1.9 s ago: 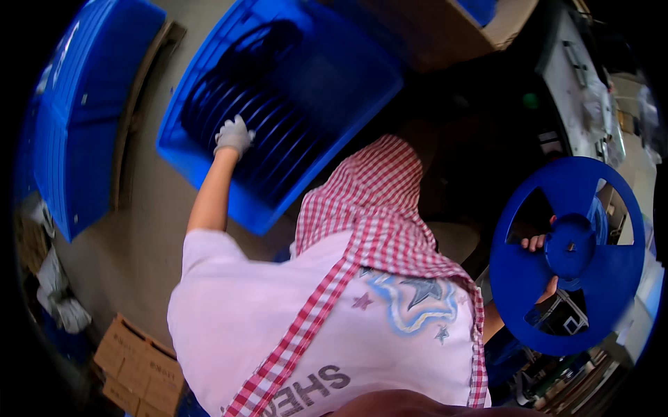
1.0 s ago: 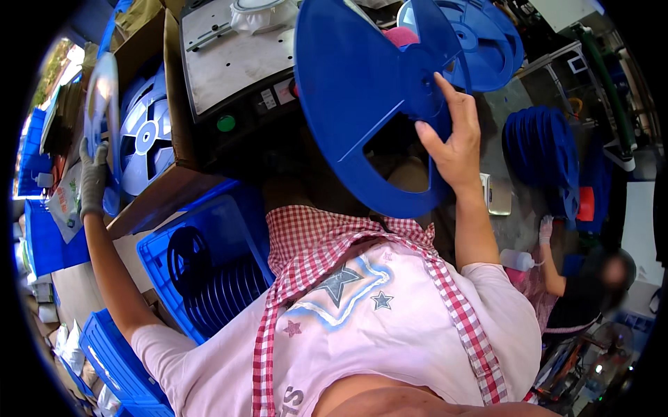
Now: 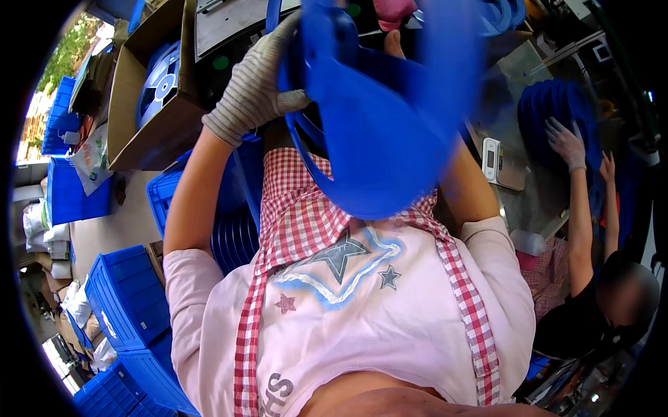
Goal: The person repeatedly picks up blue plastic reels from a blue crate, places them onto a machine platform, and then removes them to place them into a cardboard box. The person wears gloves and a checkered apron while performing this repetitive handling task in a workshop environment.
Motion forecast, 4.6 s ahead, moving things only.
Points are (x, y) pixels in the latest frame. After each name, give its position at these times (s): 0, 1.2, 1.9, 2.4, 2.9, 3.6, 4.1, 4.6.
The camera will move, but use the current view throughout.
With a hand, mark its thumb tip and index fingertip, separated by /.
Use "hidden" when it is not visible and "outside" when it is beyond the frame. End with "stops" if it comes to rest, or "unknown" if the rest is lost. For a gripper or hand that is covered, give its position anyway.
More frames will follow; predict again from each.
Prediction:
blue reel half with hub: (391, 94) (369, 55) (358, 54) (368, 47) (303, 35) outside stops
flat blue reel half: (303, 83) (307, 86) (292, 80) (320, 70) (212, 92) (277, 1) (270, 1) (270, 1)
blue reel half with hub: outside outside outside outside outside outside outside (478, 13)
left hand: (308, 88)/(307, 26) (278, 102)/(248, 50) (296, 87)/(304, 78) (287, 93)/(264, 54) (283, 53)/(281, 34) (203, 10)/outside (220, 69)/(190, 37) (248, 102)/(240, 74)
right hand: (403, 32)/(333, 46) (362, 71)/(334, 54) (315, 71)/(315, 31) (315, 72)/(312, 32) (311, 39)/outside outside (363, 11)/outside (468, 22)/(494, 4)

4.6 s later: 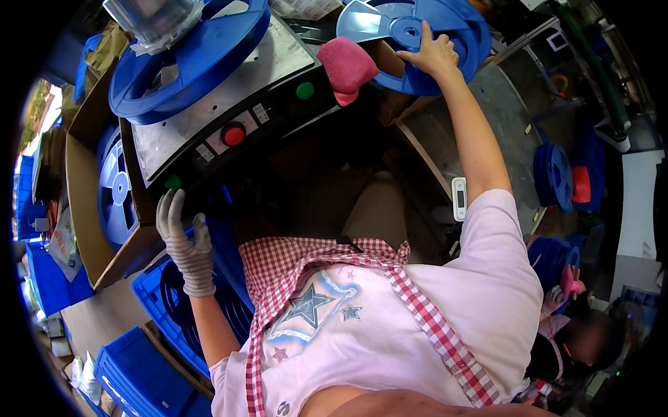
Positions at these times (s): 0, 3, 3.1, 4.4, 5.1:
blue reel half with hub: (188, 50) (173, 290) (172, 290) hidden hidden
flat blue reel half: (196, 75) (184, 292) (183, 293) hidden hidden
blue reel half with hub: (409, 35) (375, 50) (372, 53) (413, 110) (186, 211)
flat blue reel half: (119, 188) hidden hidden (106, 202) (122, 247)
left hand: (195, 213)/(179, 190) (157, 306)/(152, 303) (153, 305)/(148, 302) (111, 206)/(94, 205) (188, 208)/(178, 176)
right hand: (399, 50)/(426, 21) (360, 83)/(349, 63) (357, 86)/(347, 64) (393, 156)/(398, 113) (229, 218)/(206, 190)

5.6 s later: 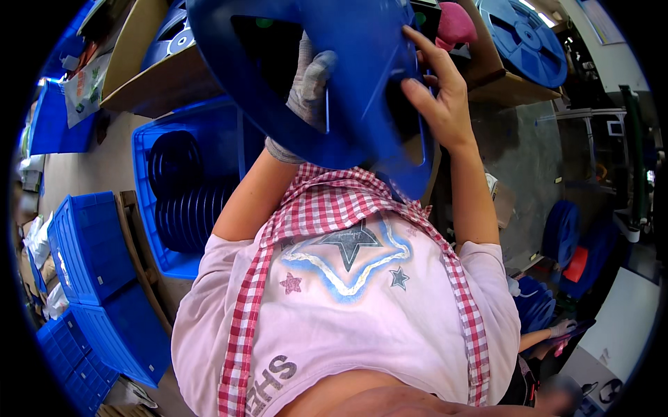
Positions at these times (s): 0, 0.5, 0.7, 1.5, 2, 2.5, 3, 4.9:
blue reel half with hub: (371, 73) (427, 62) (425, 57) (370, 24) outside outside outside (96, 192)
flat blue reel half: (271, 68) (341, 72) (350, 69) (231, 49) outside outside outside (108, 203)
blue reel half with hub: (522, 40) (522, 40) (522, 40) (522, 40) (522, 40) (522, 40) (522, 40) (525, 84)
left hand: (341, 68)/(330, 21) (373, 62)/(348, 19) (368, 62)/(358, 23) (368, 66)/(366, 32) outside outside (241, 17)/outside (63, 168)/(68, 164)
right hand: (402, 85)/(409, 35) (390, 58)/(390, 21) (388, 58)/(387, 21) (415, 63)/(425, 5) unknown

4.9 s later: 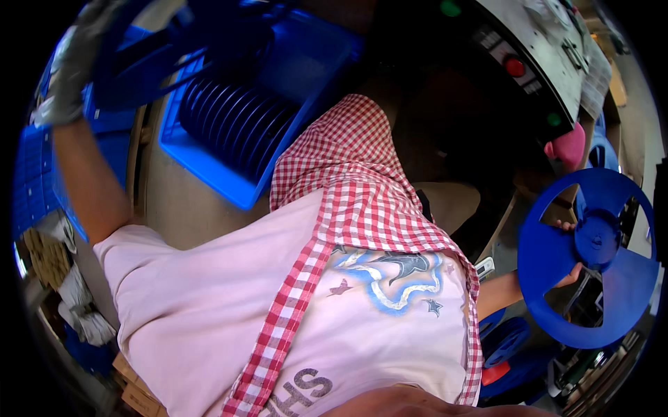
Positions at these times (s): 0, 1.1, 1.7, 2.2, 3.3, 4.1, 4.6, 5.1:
blue reel half with hub: (172, 42) (220, 34) hidden hidden hidden hidden hidden hidden
flat blue reel half: (177, 60) (222, 51) hidden hidden hidden hidden hidden hidden
blue reel half with hub: (590, 252) hidden (600, 273) (566, 348) (549, 200) (564, 200) (562, 194) (549, 165)
flat blue reel half: outside outside outside outside (550, 174) (522, 131) (528, 148) (507, 105)
left hand: outside (188, 26)/(186, 21) outside outside (502, 148)/(570, 142) (529, 151)/(549, 87) (520, 155)/(534, 87) (526, 158)/(545, 119)

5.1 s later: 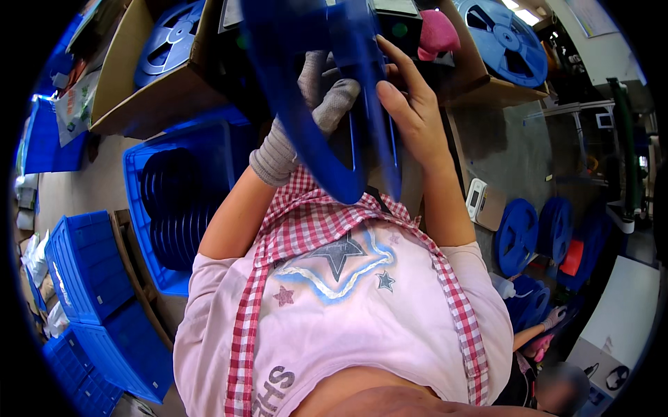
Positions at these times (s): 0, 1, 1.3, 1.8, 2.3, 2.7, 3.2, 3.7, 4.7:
blue reel half with hub: (378, 73) outside outside outside outside outside outside (101, 236) hidden
flat blue reel half: (297, 78) outside outside outside outside outside outside (116, 247) hidden
blue reel half with hub: (503, 40) (503, 40) (503, 40) (503, 40) (552, 48) (589, 83) (579, 186) (493, 217) (548, 127)
left hand: (349, 90)/(338, 52) outside (237, 30)/outside (218, 47)/(201, 3) (225, 23)/outside outside outside (73, 261)/(63, 250) (123, 37)/(124, 19)
right hand: (375, 87)/(382, 42) outside outside (507, 28)/(516, 10) (554, 72)/(551, 47) (574, 98)/(589, 91) (565, 193)/(543, 153) (558, 184)/(534, 132) (555, 160)/(528, 114)

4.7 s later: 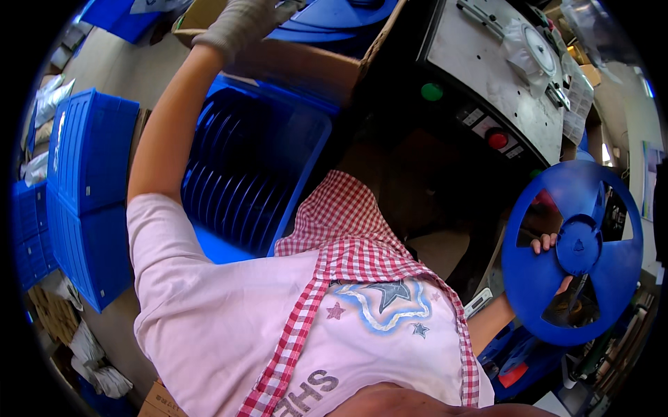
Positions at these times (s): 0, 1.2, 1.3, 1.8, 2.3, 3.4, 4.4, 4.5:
blue reel half with hub: (574, 250) (547, 181) (548, 188) (501, 178) (498, 182) (462, 160) (471, 88) (479, 59)
flat blue reel half: (334, 13) (460, 132) (454, 143) (421, 129) (358, 121) (403, 136) (385, 64) (447, 92)
left hand: (289, 6)/outside (469, 253)/(514, 193) (468, 268)/(499, 213) (411, 169)/(417, 131) (386, 164)/(399, 153) (439, 159)/(443, 116) (444, 97)/(460, 71) (431, 29)/(444, 23)
right hand: (570, 278)/(564, 235) (485, 162)/(448, 133) (481, 187)/(448, 156) (483, 174)/(474, 132) (481, 199)/(464, 148) (452, 167)/(469, 132) (492, 114)/(512, 74) (502, 77)/(512, 47)

